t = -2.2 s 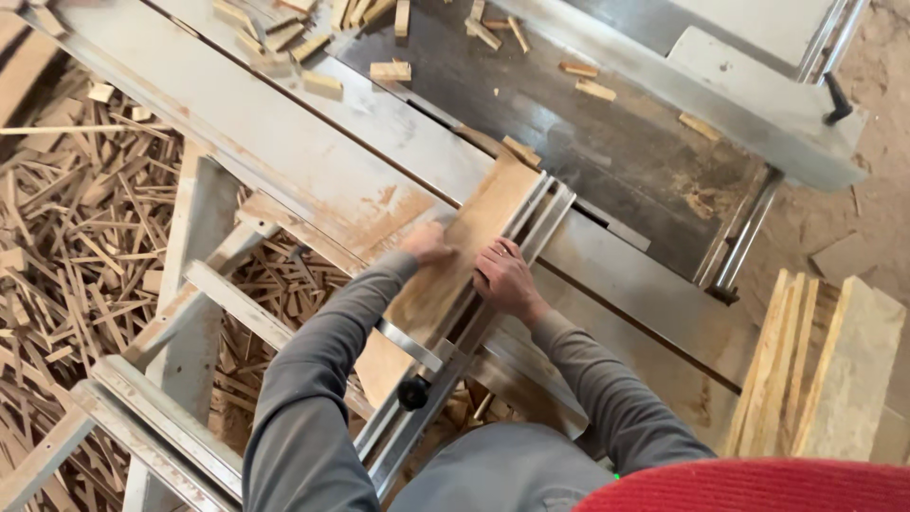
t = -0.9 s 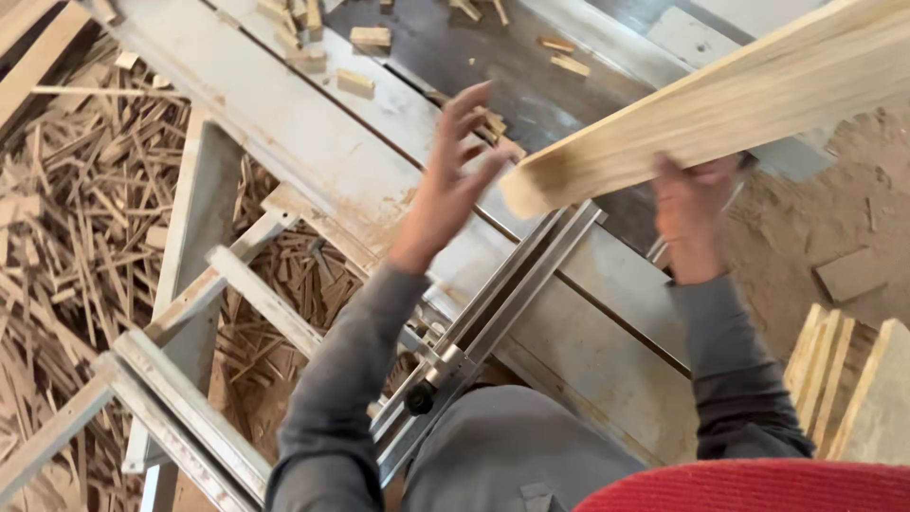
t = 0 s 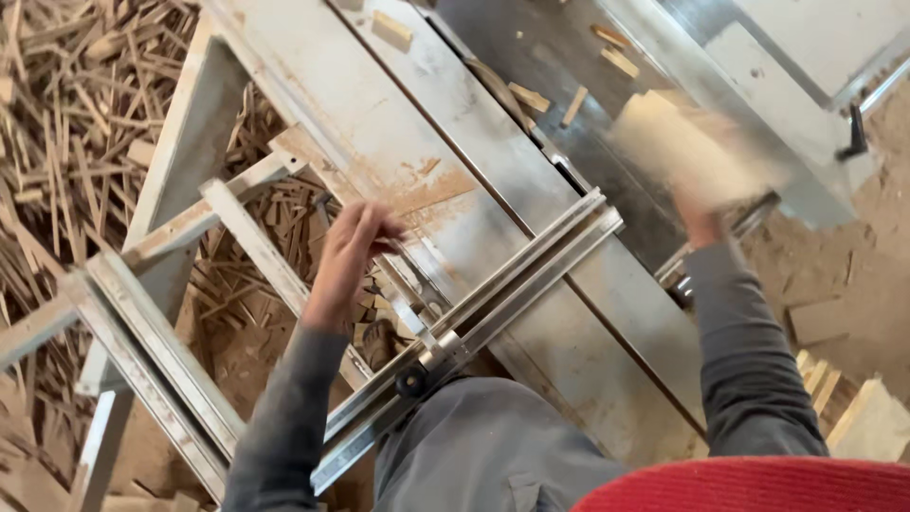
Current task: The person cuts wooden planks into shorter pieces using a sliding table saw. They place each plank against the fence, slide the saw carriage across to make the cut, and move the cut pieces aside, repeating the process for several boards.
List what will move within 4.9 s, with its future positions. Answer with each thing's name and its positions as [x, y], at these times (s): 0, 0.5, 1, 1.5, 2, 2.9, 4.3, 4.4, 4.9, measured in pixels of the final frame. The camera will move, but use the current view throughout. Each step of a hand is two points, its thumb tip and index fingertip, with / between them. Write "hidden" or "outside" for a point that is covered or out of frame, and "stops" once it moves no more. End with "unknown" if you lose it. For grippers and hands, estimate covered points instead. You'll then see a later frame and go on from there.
pair of mottled wooden planks: [690, 149] [532, 201] [533, 221] [540, 221] [540, 222] [547, 228] [518, 230] [521, 231] [499, 242]
left hand: [372, 212]/[390, 216] [456, 223]/[465, 214] [442, 271]/[450, 245] [437, 289]/[447, 259] [445, 291]/[446, 262] [435, 296]/[430, 275] [445, 282]/[438, 248] [443, 280]/[436, 247] [442, 270]/[437, 239]
right hand: [675, 144]/[694, 123] [580, 202]/[575, 181] [611, 173]/[629, 163] [612, 196]/[621, 185] [619, 182]/[618, 178] [634, 175]/[650, 158] [456, 304]/[459, 297] stops

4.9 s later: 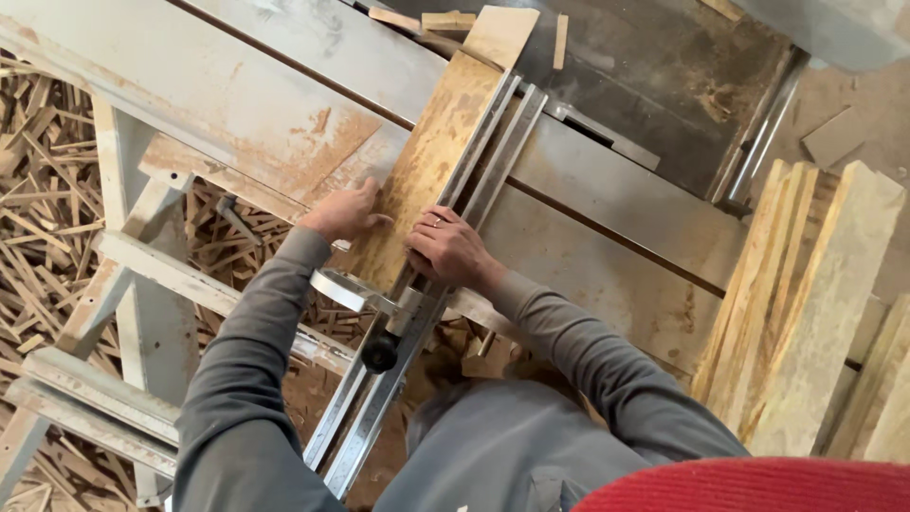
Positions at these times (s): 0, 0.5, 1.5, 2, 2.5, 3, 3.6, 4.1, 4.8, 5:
pair of mottled wooden planks: [431, 168] [429, 164] [440, 179] [442, 176] [438, 177] [441, 178] [443, 179] [447, 176] [441, 151] [419, 157]
square wooden offcut: [500, 34] [500, 34] [500, 34] [500, 34] outside outside outside [466, 81] [544, 251] [504, 362]
left hand: [390, 221]/[372, 190] [392, 216]/[374, 189] [402, 228]/[377, 206] [405, 225]/[377, 206] [405, 225]/[377, 205] [404, 224]/[376, 205] [407, 224]/[385, 205] [418, 233]/[394, 198] [415, 208]/[402, 193] [412, 179]/[403, 155]
right hand: [408, 249]/[411, 244] [407, 252]/[413, 246] outside outside outside outside outside outside [588, 243]/[577, 216] [512, 375]/[512, 357]

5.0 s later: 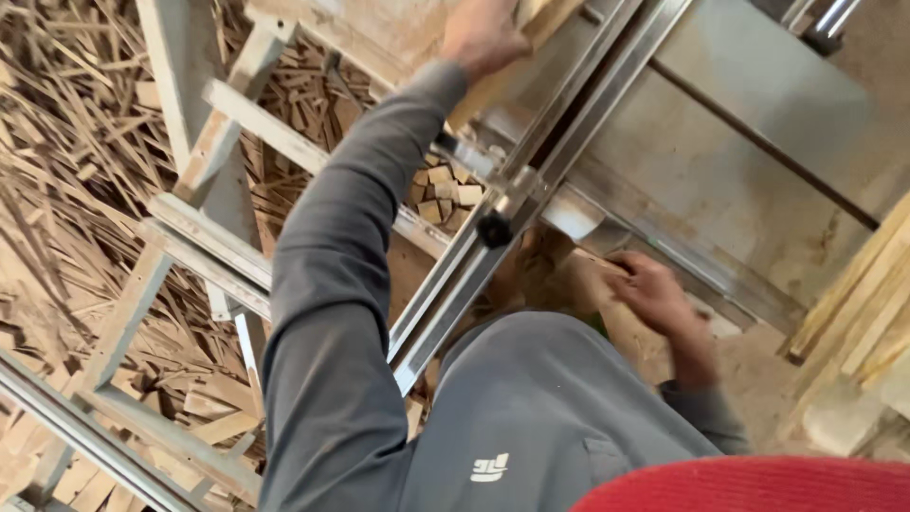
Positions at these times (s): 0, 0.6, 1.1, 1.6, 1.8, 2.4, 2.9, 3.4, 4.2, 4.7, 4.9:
pair of mottled wooden planks: [537, 26] [705, 24] outside outside outside outside outside outside outside outside outside
left hand: [532, 48]/[525, 18] [715, 150]/[723, 102] [904, 465]/[896, 443] outside/[905, 355] outside/[885, 380] outside outside outside outside outside outside
right hand: [605, 279]/[606, 262] [641, 312]/[642, 292] [907, 486]/[895, 462] outside [905, 456]/[898, 424] outside [872, 447]/outside [890, 448]/outside outside outside outside

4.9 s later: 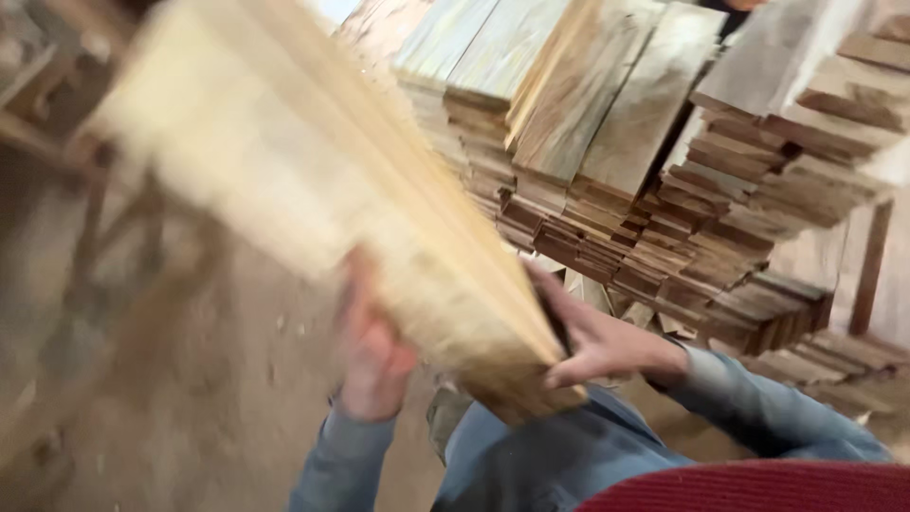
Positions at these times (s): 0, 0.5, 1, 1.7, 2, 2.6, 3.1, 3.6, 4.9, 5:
pair of mottled wooden planks: [306, 199] [596, 188] [574, 85] [591, 45] [601, 48] hidden hidden hidden hidden hidden
stack of short wooden planks: [341, 199] [586, 186] [569, 91] [582, 52] [594, 57] hidden hidden hidden hidden hidden
left hand: [375, 312]/[369, 249] [556, 182]/[566, 142] [543, 235]/[517, 180] [456, 37]/outside [456, 43]/[465, 5] [522, 172]/[508, 162] outside/[773, 499] outside outside unknown
right hand: [553, 389]/[519, 265] [608, 324]/[619, 288] [598, 184]/[590, 169] [535, 199]/[599, 133] [551, 197]/[616, 132] [694, 365]/[721, 361] outside outside outside outside

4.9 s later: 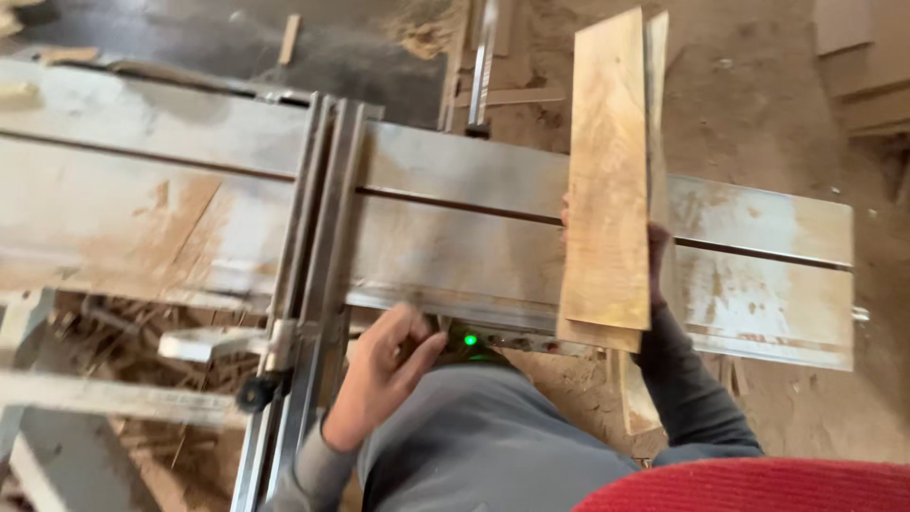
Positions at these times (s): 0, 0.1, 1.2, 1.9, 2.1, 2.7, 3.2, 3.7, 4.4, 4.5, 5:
pair of yellowish wooden planks: [611, 178] [534, 148] [205, 239] [257, 211] [236, 214] [222, 227] [229, 225] [246, 213] [246, 205] [243, 212] [222, 231]
metal flip stop: [213, 344] [213, 344] [266, 345] [210, 345] [221, 346] stops
left hand: [437, 338]/[417, 340] [433, 290]/[414, 253] [233, 239]/[238, 211] [202, 263]/[215, 252] [226, 308]/[234, 292] [251, 334]/[245, 309] [248, 341]/[279, 331] [257, 344]/[272, 331] [268, 338]/[264, 327] [266, 334]/[263, 323] [268, 326]/[262, 317]
right hand: [643, 217]/[581, 193] [555, 215]/[512, 199] [338, 384]/[316, 345] [263, 367]/[241, 357] [245, 303]/[234, 288] [277, 228]/[263, 217] [260, 238]/[247, 222] [261, 240]/[252, 223] [271, 237]/[264, 222] [272, 234]/[264, 221] [275, 227]/[267, 213]

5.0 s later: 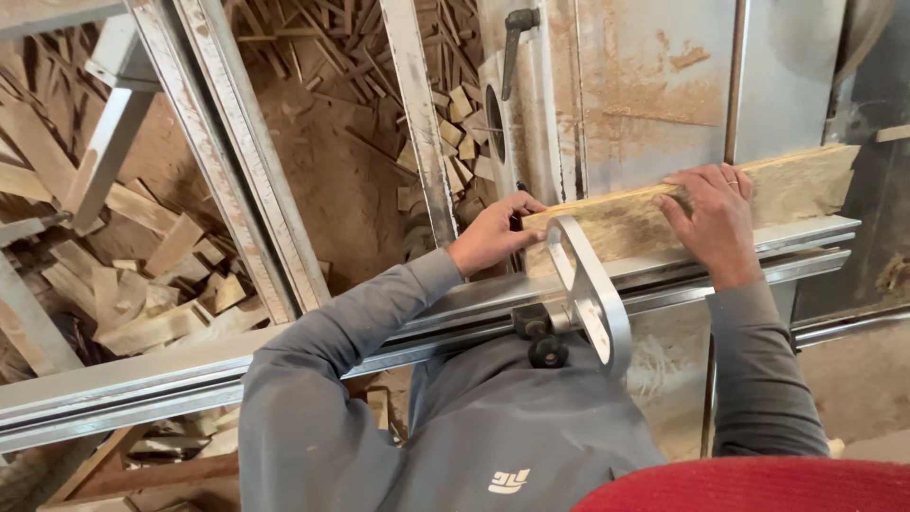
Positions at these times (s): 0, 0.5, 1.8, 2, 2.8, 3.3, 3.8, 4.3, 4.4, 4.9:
pair of yellowish wooden planks: [690, 210] [685, 210] [678, 211] [679, 206] [677, 203] [673, 197] [676, 195] outside [788, 164] [705, 191]
sliding saw carriage with crosscut fence: [704, 270] [704, 270] [731, 259] [733, 256] [739, 263] [738, 262] [742, 259] [742, 276] stops
left hand: [543, 236]/[543, 214] [541, 259]/[553, 211] [640, 187]/[624, 168] [635, 185]/[624, 164] [637, 173]/[624, 153] [644, 176]/[639, 145] [664, 179]/[649, 146] [831, 155]/[851, 129] [831, 79]/[827, 100] [638, 191]/[672, 152]
right hand: [657, 201]/[672, 186] [666, 205]/[675, 188] [626, 265]/[629, 263] [623, 268]/[629, 261] [623, 272]/[630, 268] [614, 269]/[622, 263] [613, 267]/[621, 260] [797, 207]/[840, 172] [795, 215]/[871, 187] [816, 231]/[890, 214]

